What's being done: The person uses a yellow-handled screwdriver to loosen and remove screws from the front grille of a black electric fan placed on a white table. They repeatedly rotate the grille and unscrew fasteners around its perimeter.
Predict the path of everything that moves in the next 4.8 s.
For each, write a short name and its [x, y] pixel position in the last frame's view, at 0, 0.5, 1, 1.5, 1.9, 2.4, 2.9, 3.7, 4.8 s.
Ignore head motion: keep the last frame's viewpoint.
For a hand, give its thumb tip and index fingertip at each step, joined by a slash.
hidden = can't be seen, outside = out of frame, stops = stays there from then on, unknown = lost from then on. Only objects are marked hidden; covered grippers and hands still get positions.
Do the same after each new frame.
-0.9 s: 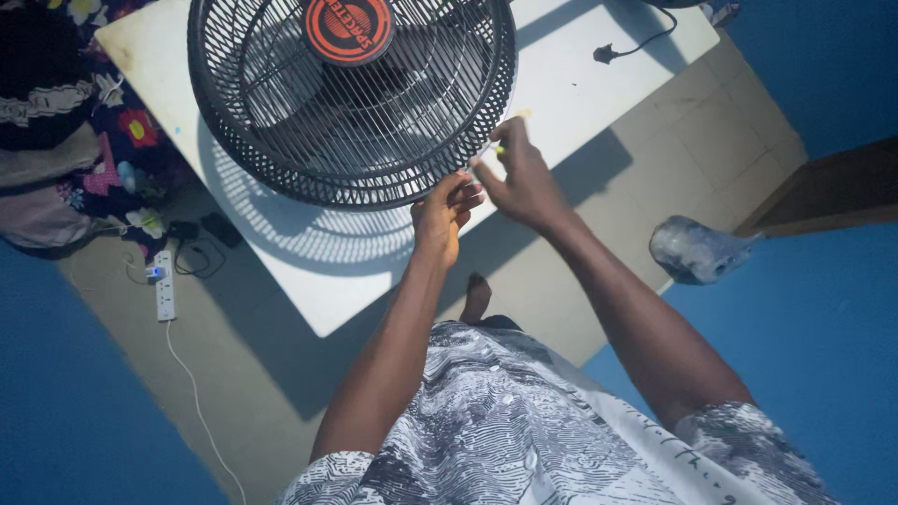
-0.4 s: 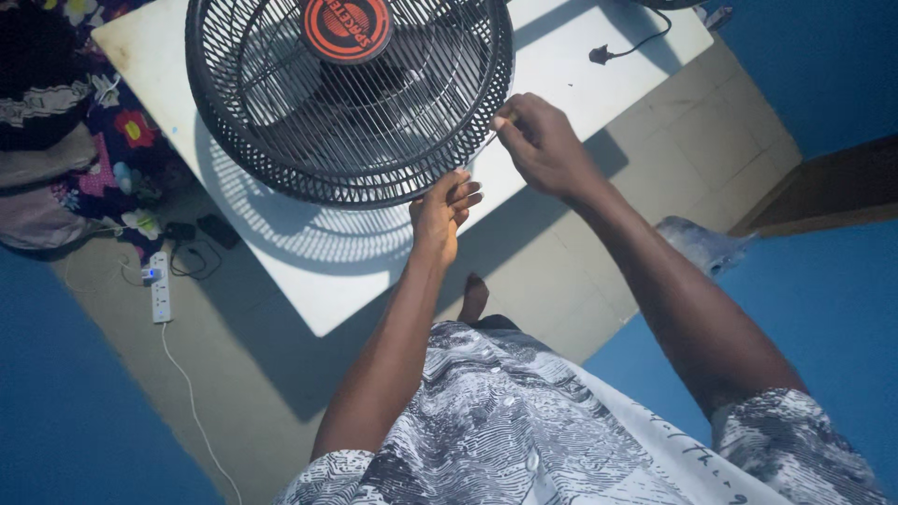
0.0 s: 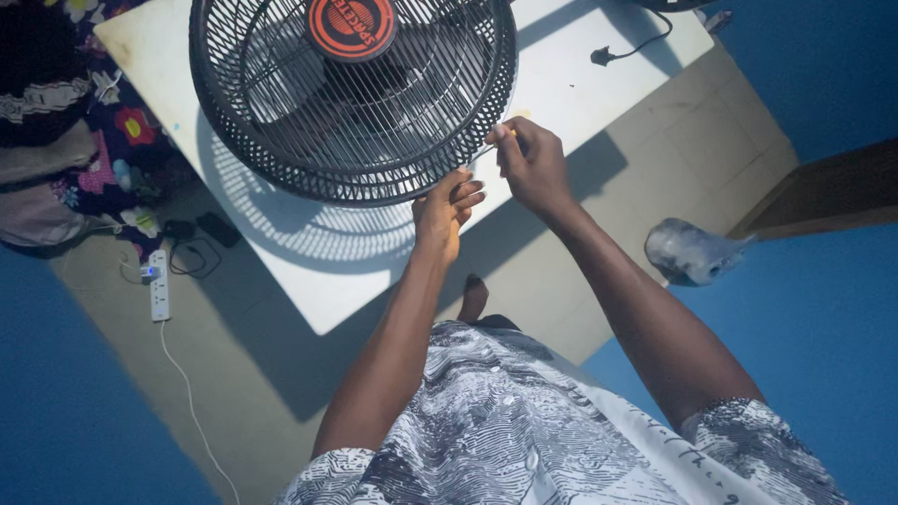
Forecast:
yellow-handled screwdriver: [495, 143] [484, 149] [478, 157] [502, 144] [506, 144] [497, 147] hidden hidden [492, 157]
right hand: [497, 126]/[491, 144] [489, 137]/[485, 144] [480, 148]/[481, 149] [501, 138]/[502, 139] [508, 142]/[506, 138] [503, 147]/[501, 140] [486, 135]/[491, 144] [489, 133]/[497, 128] [499, 150]/[493, 150]

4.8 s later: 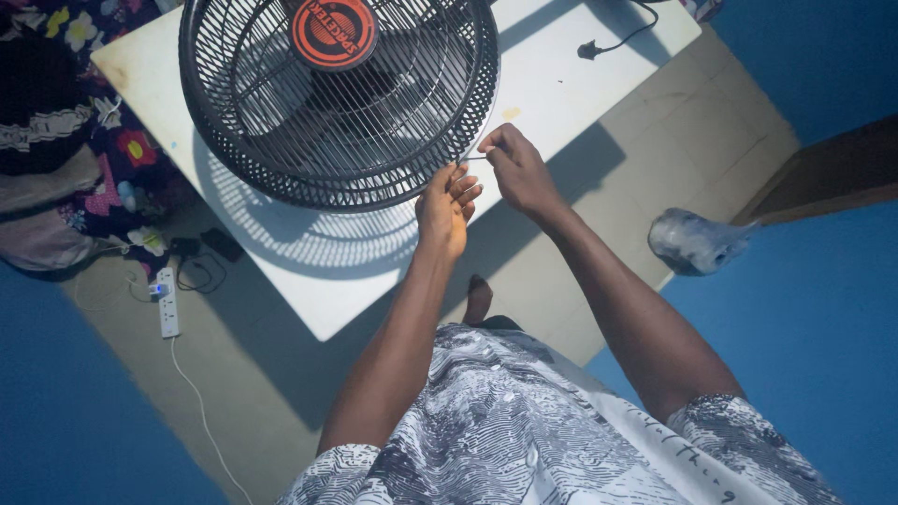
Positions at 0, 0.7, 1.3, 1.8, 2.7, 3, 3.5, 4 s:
yellow-handled screwdriver: [484, 157] [469, 163] [465, 167] [466, 174] [472, 170] [482, 158] [505, 142] [521, 142]
small metal screw: hidden hidden hidden hidden hidden [465, 156] [478, 130] [485, 132]
left hand: [448, 167]/[464, 169] [445, 169]/[459, 172] [444, 174]/[460, 175] [448, 176]/[460, 178] [446, 176]/[459, 180] [450, 179]/[466, 178] [461, 170]/[471, 166] [482, 139]/[481, 134]
right hand: [490, 150]/[485, 149] [463, 170]/[467, 152] [466, 173]/[467, 156] [469, 178]/[467, 160] [471, 179]/[466, 159] [466, 154]/[467, 148] [478, 133]/[482, 135] [489, 135]/[491, 141]

